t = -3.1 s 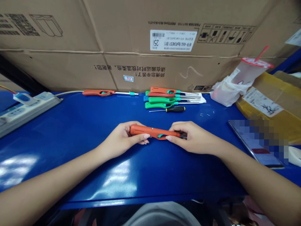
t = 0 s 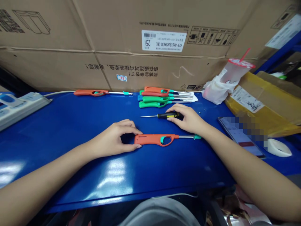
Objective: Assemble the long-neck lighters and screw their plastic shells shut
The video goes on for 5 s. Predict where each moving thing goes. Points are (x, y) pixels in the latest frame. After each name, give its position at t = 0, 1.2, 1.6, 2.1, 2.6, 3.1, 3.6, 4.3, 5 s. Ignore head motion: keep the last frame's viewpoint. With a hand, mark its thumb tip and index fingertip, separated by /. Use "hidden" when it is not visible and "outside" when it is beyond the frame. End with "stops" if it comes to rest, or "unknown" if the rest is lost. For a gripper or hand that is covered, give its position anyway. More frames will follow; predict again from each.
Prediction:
orange long-neck lighter: (160, 139) (167, 143) (164, 147) (164, 147) (164, 147) (164, 147) (164, 147) (164, 148) (162, 151)
black and yellow screwdriver: (166, 116) (210, 89) (159, 105) (165, 108) (166, 110) (165, 111) (156, 117) (155, 127) (154, 131)
tiny metal screw: hidden (178, 112) (134, 138) (141, 136) (141, 136) (140, 136) (140, 137) (145, 153) (147, 155)
left hand: (140, 145)/(144, 136) (150, 153)/(153, 141) (147, 150)/(149, 132) (145, 142)/(149, 136) (145, 140)/(146, 139) (145, 139)/(145, 139) (144, 140)/(145, 141) (153, 167)/(159, 144) (152, 166)/(158, 153)
right hand: (168, 117)/(166, 114) (217, 71)/(214, 82) (177, 85)/(171, 96) (182, 92)/(176, 101) (181, 95)/(174, 102) (179, 98)/(174, 104) (161, 111)/(169, 113) (157, 128)/(162, 120) (152, 140)/(154, 128)

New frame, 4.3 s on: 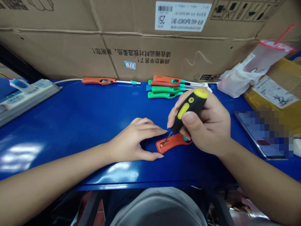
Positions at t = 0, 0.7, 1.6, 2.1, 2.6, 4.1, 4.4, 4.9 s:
orange long-neck lighter: (176, 141) (174, 143) (174, 142) (172, 145) (171, 144) (169, 146) (180, 138) (172, 144)
black and yellow screwdriver: (185, 114) (177, 119) (172, 123) (176, 127) (178, 124) (174, 129) (173, 132) (172, 131)
left hand: (162, 159)/(169, 136) (162, 157)/(167, 145) (162, 152)/(163, 142) (164, 151)/(163, 142) (164, 150)/(161, 144) (165, 151)/(158, 145) stops
right hand: (178, 118)/(180, 109) (168, 132)/(169, 119) (167, 132)/(158, 108) (165, 137)/(164, 117) (169, 135)/(159, 107) (168, 141)/(153, 115) (169, 141)/(152, 121) (174, 134)/(159, 117)

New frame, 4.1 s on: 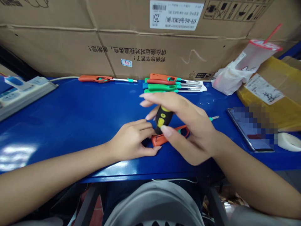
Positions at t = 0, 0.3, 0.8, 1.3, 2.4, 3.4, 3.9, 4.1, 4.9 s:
orange long-neck lighter: (163, 139) (173, 132) (165, 138) (164, 139) (175, 129) (175, 130) (164, 138) (175, 131) (165, 140)
black and yellow screwdriver: (163, 119) (162, 122) (161, 121) (162, 121) (158, 122) (163, 123) (162, 124) (163, 127) (158, 123)
right hand: (159, 131)/(142, 105) (160, 131)/(142, 110) (164, 124)/(149, 108) (159, 127)/(151, 115) (159, 130)/(145, 116) (156, 132)/(147, 118) (162, 131)/(143, 123) (158, 134)/(147, 121) (163, 128)/(141, 113)

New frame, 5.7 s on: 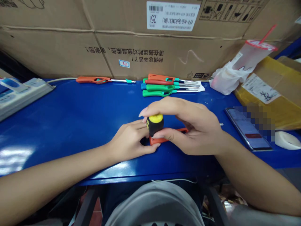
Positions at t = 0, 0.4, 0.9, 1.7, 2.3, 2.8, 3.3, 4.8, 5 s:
orange long-neck lighter: (164, 140) (173, 135) (161, 135) (153, 118) (144, 106) (148, 113) (147, 114) (155, 103) (161, 74)
black and yellow screwdriver: (155, 126) (207, 71) (175, 89) (169, 104) stops
left hand: (156, 140)/(152, 139) (155, 141)/(152, 138) (144, 142)/(144, 132) (142, 119)/(143, 121) (141, 106)/(135, 105) (147, 116)/(143, 114) (146, 114)/(142, 117) (147, 109)/(146, 103) (152, 83)/(149, 80)
right hand: (155, 131)/(141, 118) (218, 67)/(230, 39) (175, 92)/(174, 86) (183, 103)/(183, 107) (174, 110)/(175, 114) (165, 118)/(165, 119) (167, 117)/(166, 118) (174, 101)/(171, 98) (176, 100)/(171, 94)

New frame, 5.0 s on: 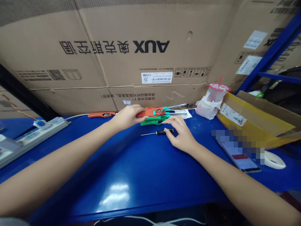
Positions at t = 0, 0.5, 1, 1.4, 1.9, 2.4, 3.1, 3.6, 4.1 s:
black and yellow screwdriver: (161, 132) (161, 132) (163, 132) (168, 128) (169, 126) stops
orange long-neck lighter: (103, 115) (103, 115) (103, 115) (106, 114) (103, 133) (116, 169) (158, 162) (155, 160) (155, 159)
left hand: (147, 117)/(145, 114) (155, 111)/(156, 106) (147, 105)/(146, 106) (109, 118)/(110, 114) (106, 138)/(107, 132) (115, 175)/(121, 168) (145, 172)/(150, 156) (141, 166)/(145, 159) (142, 164)/(145, 160)
right hand: (166, 129)/(162, 124) (165, 135)/(159, 131) (167, 133)/(161, 131) (171, 131)/(166, 127) (172, 129)/(168, 125) (167, 129)/(165, 127) (164, 159)/(165, 149) (164, 173)/(163, 159) (161, 168)/(163, 160)

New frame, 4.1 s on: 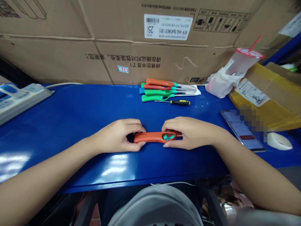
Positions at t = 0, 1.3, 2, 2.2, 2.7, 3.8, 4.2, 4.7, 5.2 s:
orange long-neck lighter: (159, 137) (156, 136) (158, 123) (156, 124) (156, 124) (157, 134) stops
orange plastic shell half: hidden (152, 121) (152, 121) (152, 121) (152, 121) (153, 118) (156, 117) (153, 114) (151, 111)
orange plastic shell half: hidden (147, 136) (155, 130) (154, 132) (153, 152) stops
teal plastic trigger: (168, 137) (165, 131) (163, 129) (163, 129) (163, 129) (162, 126) (171, 120) (170, 121) (168, 120)
left hand: (143, 142)/(147, 137) (146, 141)/(147, 134) (144, 131)/(147, 126) (144, 136)/(148, 130) (145, 131)/(147, 127) (142, 134)/(142, 133) (142, 127)/(146, 125) (136, 126)/(146, 120) (142, 137)/(149, 130)
right hand: (165, 146)/(166, 138) (168, 132)/(170, 133) (173, 122)/(169, 125) (172, 123)/(170, 123) (170, 125)/(170, 123) (169, 124)/(171, 126) (178, 119)/(177, 118) (171, 121)/(172, 119) (171, 117)/(170, 114)

